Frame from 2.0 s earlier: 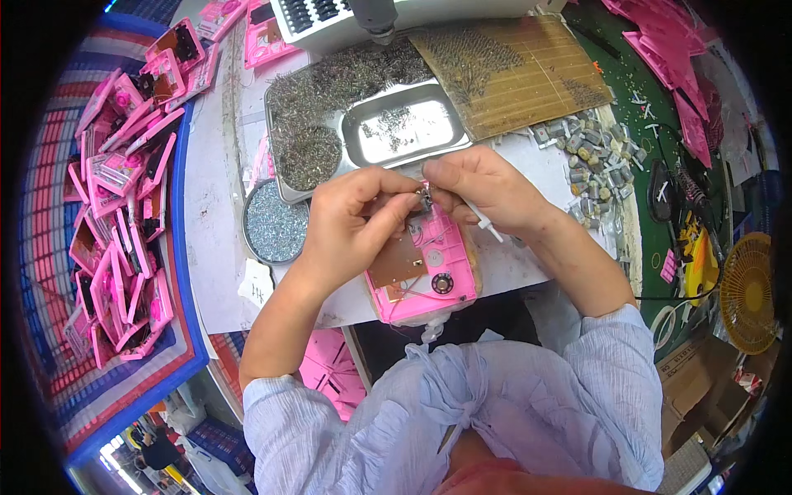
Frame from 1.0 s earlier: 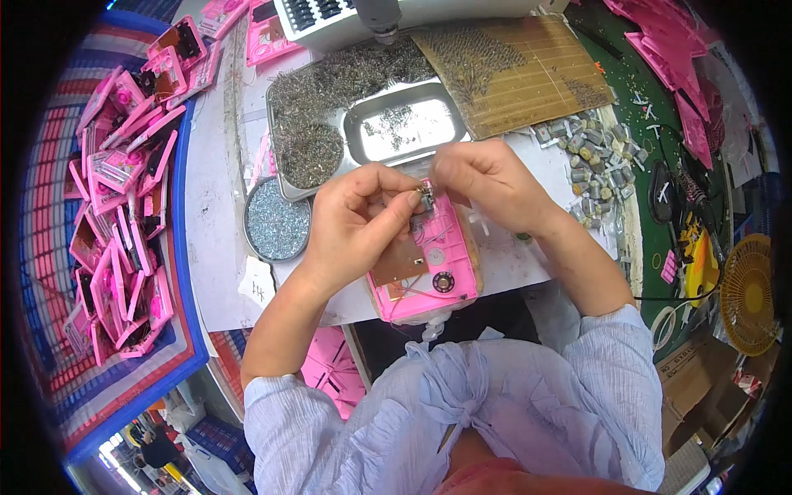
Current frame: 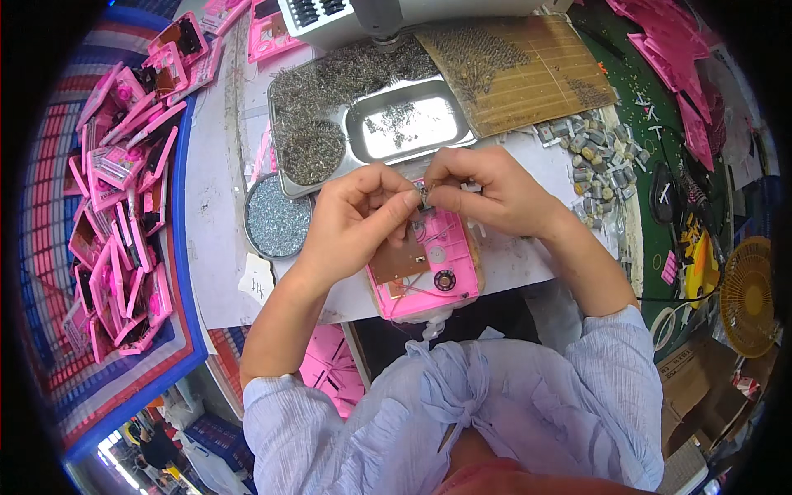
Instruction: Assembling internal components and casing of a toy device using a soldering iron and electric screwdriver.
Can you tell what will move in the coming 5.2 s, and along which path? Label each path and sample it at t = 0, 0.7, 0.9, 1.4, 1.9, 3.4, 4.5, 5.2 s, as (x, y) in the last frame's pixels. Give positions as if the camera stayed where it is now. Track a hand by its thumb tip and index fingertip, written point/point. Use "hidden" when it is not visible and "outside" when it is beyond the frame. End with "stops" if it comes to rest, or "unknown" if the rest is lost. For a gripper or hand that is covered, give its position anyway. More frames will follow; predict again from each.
tangled metal coil spring: (423, 193) (421, 197) (421, 199) (422, 199) (426, 204) (427, 202) (427, 221) (426, 233)
white plastic cross-shaped rod: (479, 225) (479, 184) hidden hidden hidden (480, 239) (490, 258) (481, 242)
left hand: (412, 198)/(414, 199) (406, 191)/(409, 203) (403, 196)/(409, 209) (413, 208)/(413, 204) (419, 219)/(418, 208) (421, 215)/(414, 201) (416, 229)/(415, 211) (410, 244)/(430, 241)
right hand: (431, 200)/(434, 193) (432, 192)/(433, 189) (431, 198)/(433, 196) (431, 197)/(440, 200) (433, 203)/(433, 210) (428, 185)/(434, 213) (436, 225)/(431, 230) (431, 246)/(419, 223)

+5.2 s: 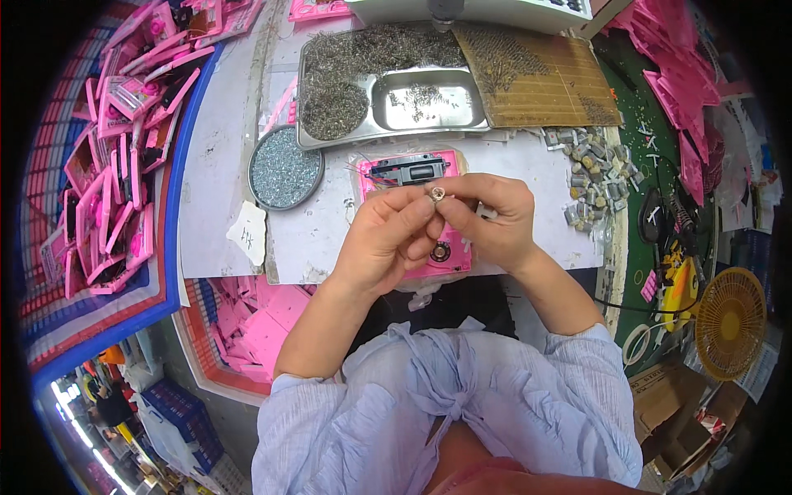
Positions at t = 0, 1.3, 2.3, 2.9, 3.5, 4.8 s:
tangled metal coil spring: (437, 194) (436, 206) (437, 211) (433, 210) (438, 211) (435, 217)
white plastic cross-shaped rod: (486, 210) (495, 228) hidden hidden hidden (478, 257)
left hand: (421, 200)/(439, 203) (420, 212)/(427, 205) (431, 219)/(425, 213) (429, 222)/(424, 211) (434, 221)/(429, 214) (435, 228)/(431, 216)
right hand: (439, 208)/(432, 183) (447, 215)/(449, 198) (440, 223)/(447, 207) (439, 211)/(447, 210) (442, 219)/(443, 205) (447, 206)/(447, 230)

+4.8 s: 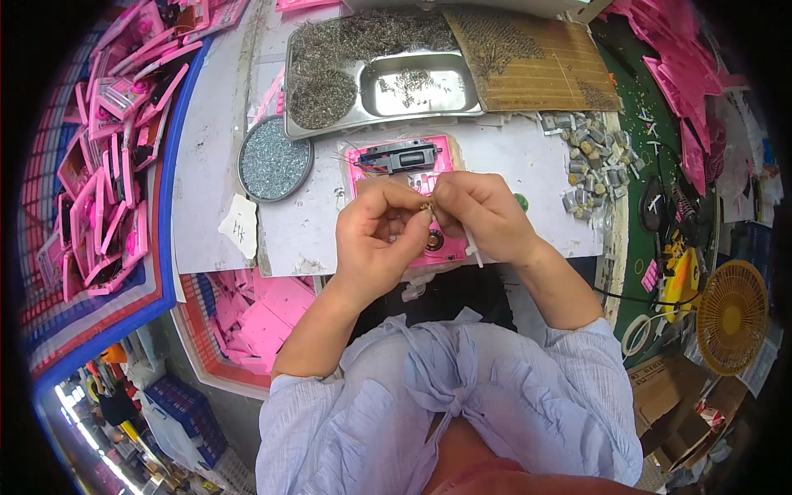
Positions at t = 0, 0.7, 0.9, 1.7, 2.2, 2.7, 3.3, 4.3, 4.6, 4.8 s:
tangled metal coil spring: (427, 205) (425, 204) (423, 208) (357, 202) (376, 211) (386, 215) (380, 220) (387, 224) (392, 216) (395, 215)
white plastic cross-shaped rod: (471, 246) (474, 245) (474, 242) (443, 200) (445, 224) (446, 248) (443, 251) (442, 259) (412, 249) (412, 249)
left hand: (426, 217)/(422, 204) (423, 216)/(417, 204) (421, 218)/(415, 205) (348, 212)/(344, 200) (365, 219)/(361, 209) (377, 227)/(373, 217) (371, 224)/(368, 214) (378, 231)/(376, 221) (376, 224)/(373, 214) (378, 223)/(378, 211)
right hand: (438, 194)/(440, 218) (445, 186)/(441, 219) (433, 186)/(433, 216) (403, 198)/(392, 183) (396, 210)/(387, 197) (403, 213)/(403, 217) (390, 224)/(394, 225) (392, 213)/(403, 238) (394, 225)/(394, 216) (398, 227)/(400, 216)

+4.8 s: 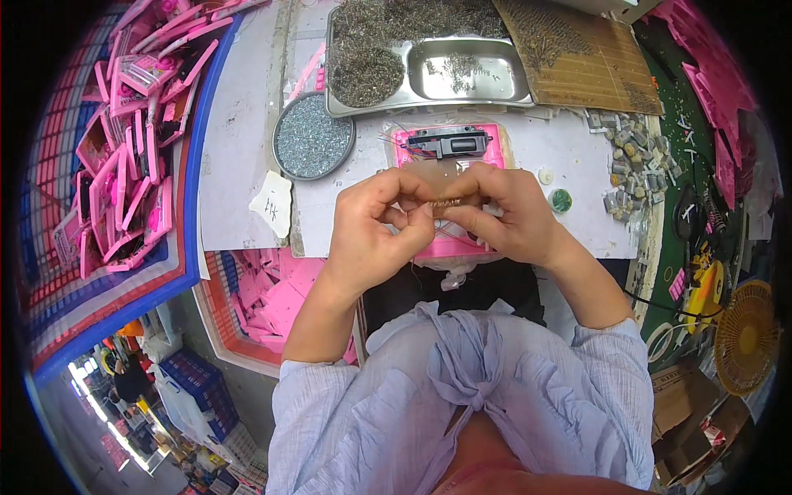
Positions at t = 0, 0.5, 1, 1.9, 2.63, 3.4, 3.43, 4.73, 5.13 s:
tangled metal coil spring: (444, 203) (447, 198) (441, 196) hidden (372, 173) hidden hidden hidden hidden
metal coil spring: hidden hidden hidden hidden hidden hidden hidden (466, 83) (463, 106)
left hand: (425, 209)/(426, 198) (423, 205)/(425, 192) (423, 204)/(421, 191) (397, 107)/(400, 100) (361, 182)/(370, 179) (268, 90)/(260, 85) (268, 89)/(260, 82) (463, 89)/(460, 102) (455, 93)/(453, 124)
right hand: (448, 215)/(450, 204) (448, 206)/(449, 201) (446, 203)/(443, 191) (533, 152)/(535, 148) (375, 182)/(397, 179) (438, 73)/(444, 65) (437, 74)/(442, 66) (476, 81)/(488, 96) (485, 104)/(489, 92)

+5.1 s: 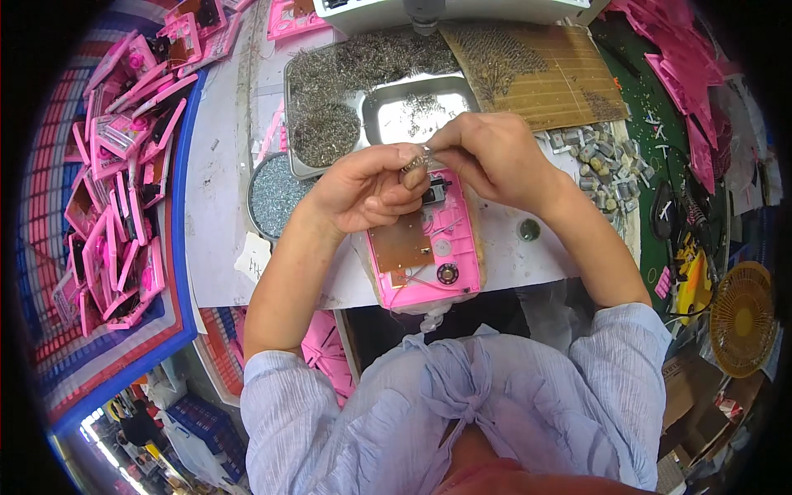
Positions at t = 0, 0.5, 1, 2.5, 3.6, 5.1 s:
metal coil spring: (415, 161) (416, 153) (417, 147) (462, 261) hidden hidden
white plastic cross-shaped rod: hidden (493, 188) hidden (472, 254) (462, 280) (429, 245)
translucent plastic sleeve: hidden hidden hidden (511, 220) (485, 276) hidden
left hand: (406, 148)/(406, 182) (426, 157)/(424, 176) (410, 135)/(404, 166) (450, 264)/(462, 253) (452, 268)/(453, 258) (417, 244)/(417, 238)
right hand: (436, 154)/(439, 142) (435, 131)/(442, 152) (440, 137)/(444, 129) (451, 202)/(467, 188) (502, 275)/(495, 253) (468, 265)/(462, 252)

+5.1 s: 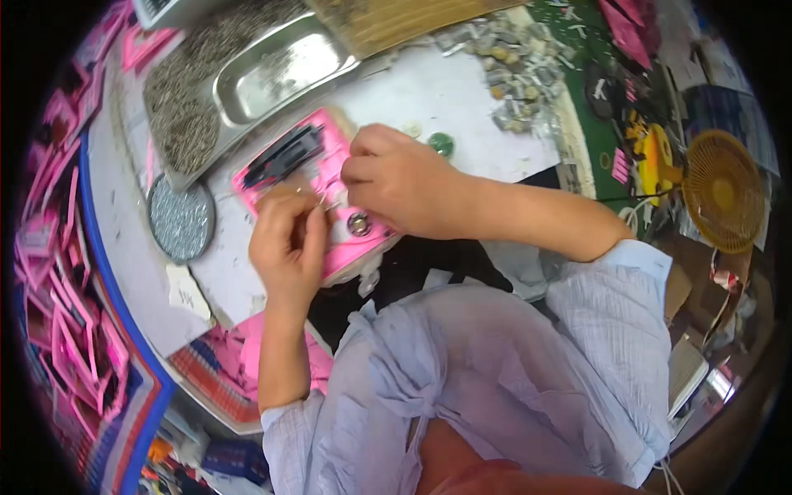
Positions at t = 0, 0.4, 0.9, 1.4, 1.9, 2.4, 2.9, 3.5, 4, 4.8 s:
grey plastic button with flange: hidden (459, 127) (448, 145) (465, 155) (486, 155) (460, 140) (432, 168) (390, 212) (386, 226) (388, 223)
tiny dark metal spring: hidden hidden hidden hidden hidden hidden (395, 235) (377, 234) (373, 236) (377, 242)
left hand: (318, 208)/(314, 202) (369, 185)/(355, 163) (423, 169)/(441, 145) outside outside outside (381, 245)/(381, 229) (378, 244)/(362, 224) (372, 243)/(354, 223) (377, 248)/(356, 232)
right hand: (383, 209)/(370, 197) (467, 137)/(467, 111) (455, 163)/(439, 134) (474, 179)/(452, 141) (495, 178)/(476, 141) (469, 155)/(452, 130) (457, 147)/(436, 129) (398, 231)/(373, 197) (398, 238)/(375, 211) (396, 242)/(370, 203)

